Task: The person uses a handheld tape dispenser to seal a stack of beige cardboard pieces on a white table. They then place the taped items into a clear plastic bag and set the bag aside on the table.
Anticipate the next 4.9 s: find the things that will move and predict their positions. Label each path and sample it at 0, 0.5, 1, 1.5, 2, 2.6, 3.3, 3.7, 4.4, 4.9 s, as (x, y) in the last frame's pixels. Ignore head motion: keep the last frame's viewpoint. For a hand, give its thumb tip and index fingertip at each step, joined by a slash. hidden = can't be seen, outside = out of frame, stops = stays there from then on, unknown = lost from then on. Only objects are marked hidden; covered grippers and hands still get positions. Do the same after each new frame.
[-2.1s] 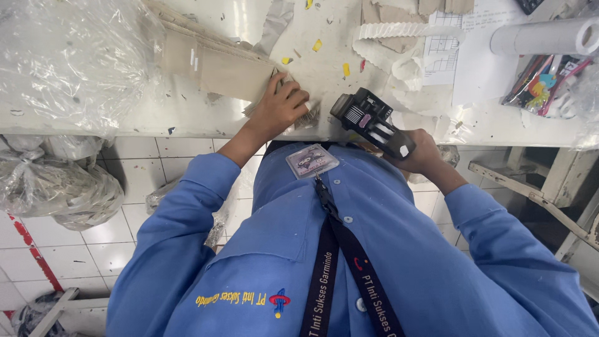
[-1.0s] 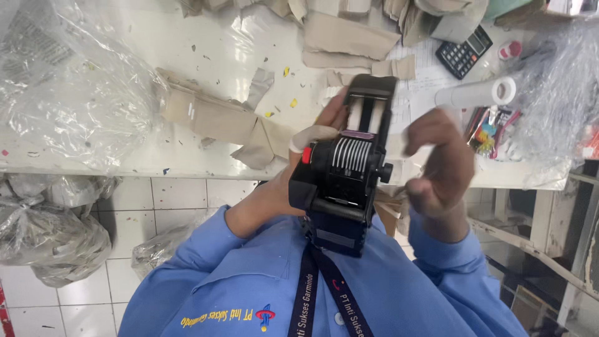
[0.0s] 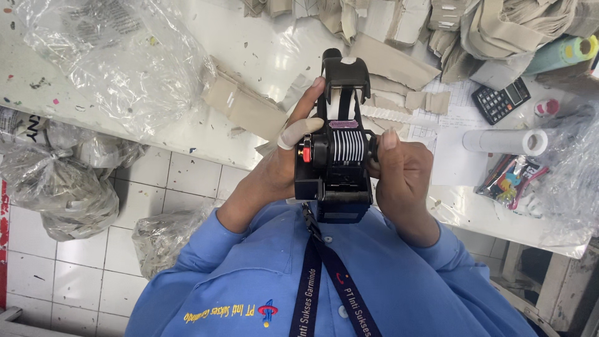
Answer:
black handheld label gun: (339, 145) (344, 140) (345, 140) (355, 141) (380, 192) (449, 38) (330, 68) (314, 79) (336, 50) (298, 78)
white label backing strip: hidden hidden hidden hidden hidden (381, 134) (347, 158) (334, 164) (331, 151) (310, 148)
left hand: (347, 176)/(325, 129) (350, 175)/(329, 122) (348, 171)/(329, 124) (359, 176)/(344, 124) (336, 212)/(353, 164) (351, 205)/(355, 214) (336, 162)/(326, 158) (321, 145)/(312, 147) (314, 109)/(322, 112) (315, 151)/(311, 156)
right hand: (390, 142)/(378, 186) (390, 146)/(376, 167) (390, 157)/(376, 154) (399, 158)/(380, 171) (436, 218)/(468, 123) (431, 76)/(471, 61) (346, 113)/(372, 85) (326, 115)/(341, 95) (337, 84)/(336, 87) (359, 66)/(369, 55)

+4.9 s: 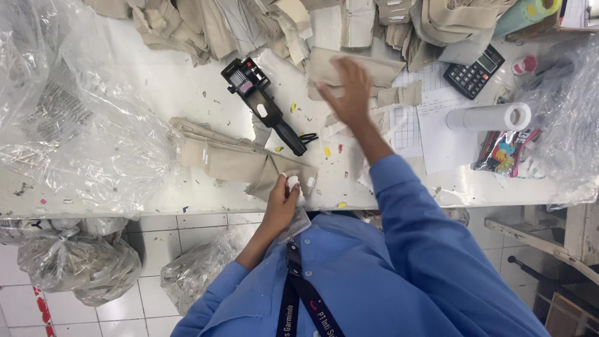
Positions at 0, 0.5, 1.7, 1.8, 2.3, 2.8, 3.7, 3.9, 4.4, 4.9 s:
stack of labelled beige pieces: (239, 161) (239, 161) (239, 161) (239, 161) (239, 161) (239, 161) (239, 161) (239, 161) (231, 155) (224, 146)
white label backing strip: (293, 183) (321, 183) (354, 315) (360, 313) (440, 304) hidden hidden hidden hidden hidden
bunch of beige scraps and white paper strips: (360, 89) (356, 158) (404, 310) (406, 303) (466, 309) hidden hidden hidden hidden hidden
left hand: (299, 186)/(296, 191) (322, 183)/(315, 187) outside/(453, 310) (425, 328)/(427, 306) (313, 285)/(306, 270) (299, 270)/(294, 260) (310, 288)/(308, 293) (265, 232)/(246, 224) (219, 191)/(201, 181) (166, 140)/(173, 142)
right hand: (317, 92)/(324, 75) (356, 152)/(374, 142) (344, 300)/(339, 295) (376, 294)/(369, 293) (435, 315)/(449, 328) (420, 295)/(424, 299) (366, 269)/(364, 274) (335, 248)/(334, 246) (251, 198)/(255, 172) (220, 186)/(226, 140)

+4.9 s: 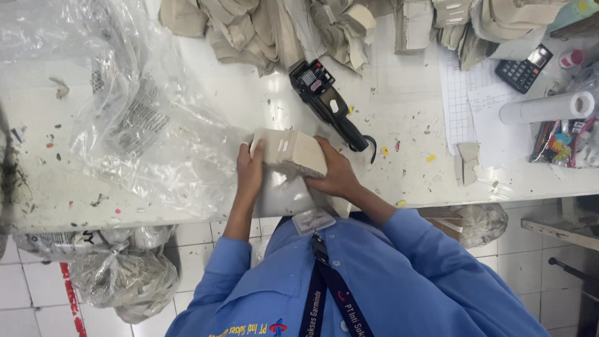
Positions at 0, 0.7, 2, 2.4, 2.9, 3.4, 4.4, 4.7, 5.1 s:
black handheld label gun: (327, 101) (327, 101) (409, 96) (397, 98) stops
stack of labelled beige pieces: (290, 153) hidden outside stops
large clear plastic bag with print: (150, 126) (148, 116) (188, 127) (213, 130) (129, 222) (107, 300) hidden hidden hidden
clear plastic bag: hidden (200, 124) (260, 186) (334, 196) (304, 225) (266, 210) (204, 186) (172, 187) (168, 206)
tied bundle of wide beige pieces: hidden outside outside outside outside outside outside outside (316, 8)
left hand: (261, 144)/(258, 147) (243, 137)/(200, 136) (200, 220)/(191, 215) (201, 246)/(221, 221) (86, 301)/(94, 266) outside (200, 205)/(202, 199) (155, 209)/(147, 211) (138, 226)/(131, 223)

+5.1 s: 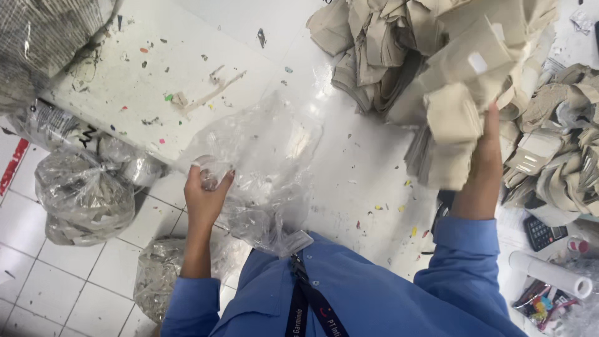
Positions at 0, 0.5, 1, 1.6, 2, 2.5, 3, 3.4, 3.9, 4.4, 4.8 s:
clear plastic bag: (257, 173) (245, 222) (225, 244) (213, 198) (199, 204) (196, 214) (191, 215) (201, 245) (214, 260) (219, 226) (206, 216)
tied bundle of wide beige pieces: (459, 98) (288, 207) hidden hidden hidden hidden hidden hidden hidden hidden hidden
white-wrapped beige bundle: hidden hidden hidden (453, 68) (277, 204) hidden hidden hidden hidden hidden hidden
tied bundle of beige pieces: hidden hidden hidden hidden hidden (388, 51) (364, 54) (237, 252) hidden hidden hidden
tied bundle of narrow beige pieces: hidden hidden hidden hidden hidden hidden hidden hidden hidden (372, 44) (313, 128)
small tied bundle of beige pieces: hidden hidden hidden hidden hidden hidden hidden hidden hidden (358, 77) (285, 155)
left hand: (227, 174)/(220, 167) (181, 195)/(201, 216) (151, 247)/(180, 274) (193, 193)/(197, 205) (178, 187)/(186, 209) (152, 248)/(162, 261) (161, 243)/(170, 259) (164, 276)/(182, 292) (137, 298)/(166, 311) (178, 239)/(173, 254) (183, 217)/(178, 234)
right hand: (441, 115)/(466, 103) (320, 206)/(322, 188) (298, 186)/(286, 186) (453, 77)/(490, 56) (359, 186)/(338, 184) (240, 179)/(236, 180) (389, 53)/(395, 46) (234, 261)/(242, 240) (277, 274)/(291, 263) (357, 25)/(390, 3) (298, 139)/(348, 115)

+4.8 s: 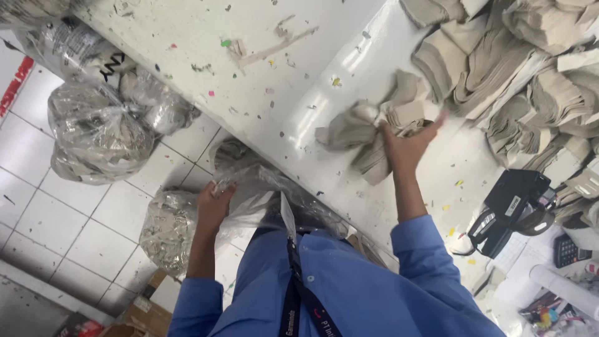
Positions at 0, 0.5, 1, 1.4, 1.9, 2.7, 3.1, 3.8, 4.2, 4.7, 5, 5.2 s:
clear plastic bag: (257, 187) (262, 203) (243, 207) (250, 204) (258, 197) (272, 194) (268, 205) (237, 207) (270, 211) (286, 215) (291, 221) (295, 221)
tied bundle of narrow beige pieces: (402, 112) (392, 175) (249, 196) hidden hidden hidden hidden hidden hidden hidden hidden hidden
small tied bundle of beige pieces: (356, 136) (330, 143) (330, 143) (284, 212) hidden hidden hidden hidden hidden hidden hidden hidden
tied bundle of long beige pieces: (477, 66) (477, 66) (477, 66) (477, 66) (468, 82) (355, 181) (274, 189) hidden hidden hidden hidden hidden
fanned tied bundle of beige pieces: (529, 117) (529, 117) (529, 117) (529, 117) (529, 117) (529, 117) (529, 117) (529, 117) (465, 133) (421, 161) (415, 173) (414, 169)
left hand: (235, 186)/(229, 203) (218, 181)/(229, 198) (201, 212)/(216, 235) (231, 198)/(238, 211) (211, 192)/(225, 199) (245, 170)/(252, 198) (251, 210)/(256, 225) (158, 226)/(181, 244) (192, 201)/(204, 221) (223, 191)/(234, 211) (229, 196)/(238, 215) (231, 197)/(241, 220)
right hand: (380, 122)/(451, 105) (394, 183)/(377, 162) (268, 189)/(263, 183) (286, 220)/(274, 200) (442, 84)/(492, 72) (372, 179)/(385, 158) (274, 184)/(273, 180) (285, 209)/(280, 194) (429, 148)/(464, 137) (438, 191)/(453, 168) (439, 213)/(446, 195) (437, 210)/(450, 200)

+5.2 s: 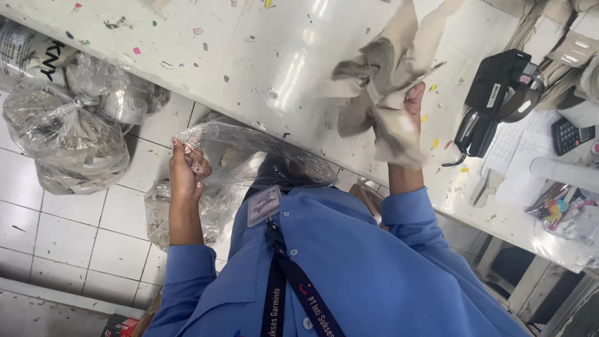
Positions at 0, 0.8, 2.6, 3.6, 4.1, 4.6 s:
clear plastic bag: (253, 156) (233, 155) (220, 112) (242, 162) (221, 175) (204, 169)
fanned tied bundle of beige pieces: (388, 89) (244, 167) hidden hidden hidden hidden
tied beige bundle with white pattern paper: hidden hidden outside outside (335, 54) (250, 170)
left hand: (174, 144)/(191, 166) (190, 160)/(209, 182) (210, 73)/(223, 105) (210, 153)/(207, 175) (196, 173)/(204, 191) (183, 172)/(189, 196)
right hand: (405, 111)/(415, 96) (228, 158)/(220, 145) outside outside/(423, 6) (346, 68)/(327, 43) (226, 174)/(231, 148)

